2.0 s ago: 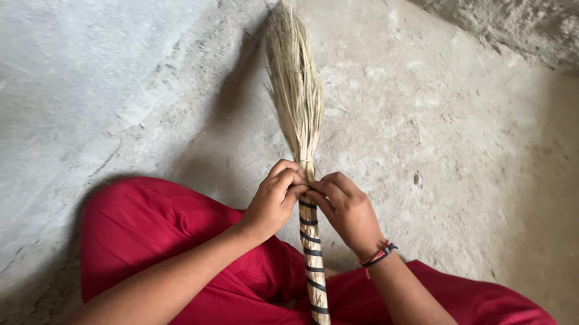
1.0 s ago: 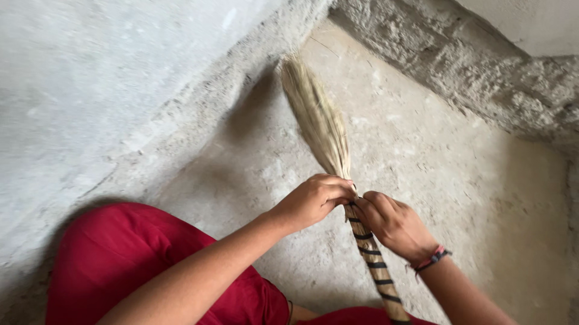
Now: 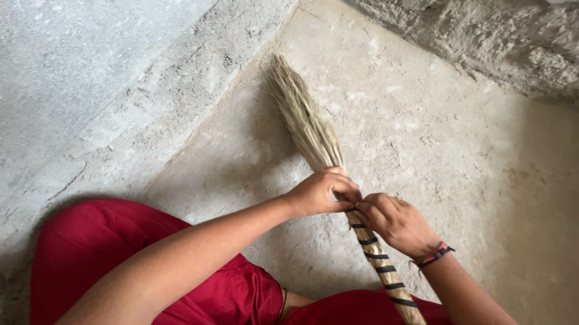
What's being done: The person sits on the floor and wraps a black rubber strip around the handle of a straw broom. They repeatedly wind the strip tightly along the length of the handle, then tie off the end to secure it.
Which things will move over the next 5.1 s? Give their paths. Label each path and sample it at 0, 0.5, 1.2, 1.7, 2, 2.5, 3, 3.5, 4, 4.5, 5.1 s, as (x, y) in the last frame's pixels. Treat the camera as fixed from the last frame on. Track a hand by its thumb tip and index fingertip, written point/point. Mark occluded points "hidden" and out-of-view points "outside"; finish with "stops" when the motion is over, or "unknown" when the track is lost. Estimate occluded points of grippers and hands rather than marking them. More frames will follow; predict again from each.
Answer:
straw broom: (337, 179) (335, 179) (326, 187) (320, 187) (316, 188) (314, 189) (313, 188) (320, 187) (316, 186) (306, 181) (290, 179)
black rubber strip: (377, 257) (373, 261) (360, 269) (353, 271) (351, 271) (348, 273) (349, 272) (343, 267) (341, 269) (327, 261) (301, 263)
left hand: (353, 209)/(356, 203) (348, 210)/(345, 200) (335, 209)/(337, 201) (329, 210)/(314, 216) (322, 211)/(313, 215) (314, 214)/(311, 217) (319, 211)/(314, 224) (320, 209)/(316, 223) (321, 207)/(312, 216) (312, 188)/(309, 198) (304, 193)/(296, 201)
right hand: (362, 221)/(362, 207) (363, 206)/(360, 197) (341, 209)/(328, 219) (328, 217)/(325, 213) (321, 220)/(330, 207) (316, 221)/(328, 207) (316, 220)/(327, 205) (336, 204)/(323, 211) (330, 210)/(325, 208) (317, 212)/(305, 214) (301, 208)/(291, 209)

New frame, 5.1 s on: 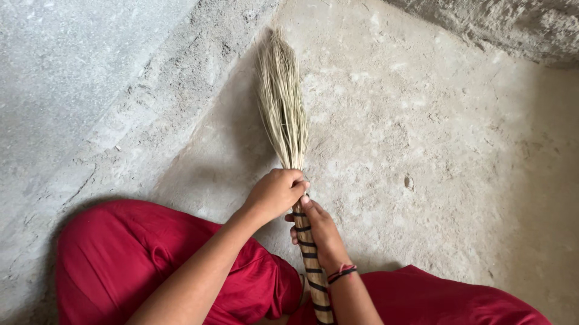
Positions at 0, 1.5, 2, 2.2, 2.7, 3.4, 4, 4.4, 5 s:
straw broom: (293, 170) (291, 176) (292, 181) (294, 182) (296, 183) (296, 184) (300, 185) (301, 187) (297, 190)
black rubber strip: (309, 253) (307, 260) (309, 272) (310, 272) (315, 274) (314, 272) (316, 270) (323, 270) (322, 270)
left hand: (308, 183)/(301, 191) (301, 205)/(307, 205) (299, 210)/(302, 209) (299, 209)/(300, 209) (303, 210)/(305, 210) (301, 204)/(302, 207) (300, 199)/(305, 198) (300, 198)/(310, 196) (300, 198)/(311, 199)
right hand: (307, 198)/(297, 200) (313, 207)/(308, 202) (304, 213)/(310, 203) (306, 212)/(312, 199) (312, 216)/(317, 172) (309, 215)/(331, 165) (311, 211)/(316, 185) (314, 209)/(316, 190) (311, 212)/(312, 190)

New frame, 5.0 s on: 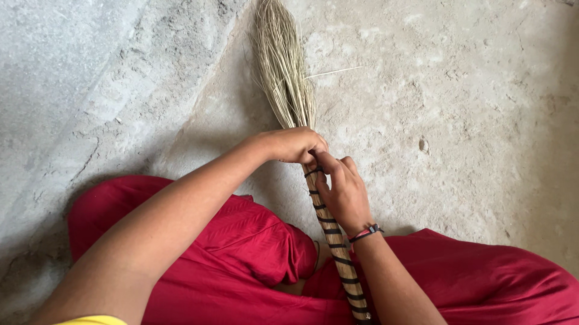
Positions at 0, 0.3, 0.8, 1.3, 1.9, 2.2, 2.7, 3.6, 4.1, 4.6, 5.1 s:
straw broom: (306, 153) (307, 151) (291, 149) (299, 147) (304, 147) (304, 144) (312, 142) (305, 145) (306, 144) (297, 145) (300, 147)
black rubber strip: (334, 234) (331, 232) (321, 233) (325, 230) (329, 231) (326, 227) (321, 217) (316, 221) (316, 219) (305, 221) (309, 224)
left hand: (310, 163)/(321, 163) (312, 167)/(320, 167) (297, 155)/(294, 164) (306, 168)/(310, 173) (317, 175)/(309, 168) (320, 177)/(314, 171) (325, 182)/(323, 176) (322, 173)/(322, 179) (322, 173)/(323, 175) (299, 150)/(306, 165) (304, 155)/(313, 169)
right hand: (321, 175)/(321, 152) (330, 173)/(330, 156) (324, 167)/(315, 173) (318, 174)/(316, 172) (322, 167)/(318, 162) (323, 171)/(320, 163) (333, 150)/(333, 146) (314, 151)/(315, 156) (322, 142)/(320, 145) (336, 140)/(334, 145) (342, 135)/(338, 140)

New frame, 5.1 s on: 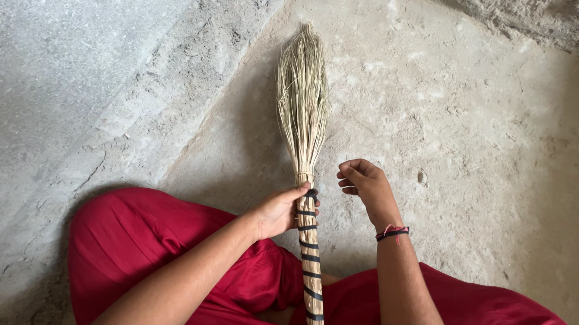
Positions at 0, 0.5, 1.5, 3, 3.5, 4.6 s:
straw broom: (304, 173) (302, 171) (304, 160) (324, 169) (324, 178) (328, 176)
black rubber strip: (309, 250) (309, 250) (301, 235) (298, 235) (298, 240) (301, 247)
left hand: (307, 182)/(316, 195) (300, 172)/(316, 192) (310, 193)/(313, 191) (309, 182)/(321, 194) (314, 186)/(323, 194) (318, 200)/(323, 194)
right hand: (345, 165)/(341, 169) (316, 195)/(313, 188) (334, 169)/(331, 162) (319, 189)/(318, 184) (328, 188)/(330, 183) (327, 203)/(328, 197)

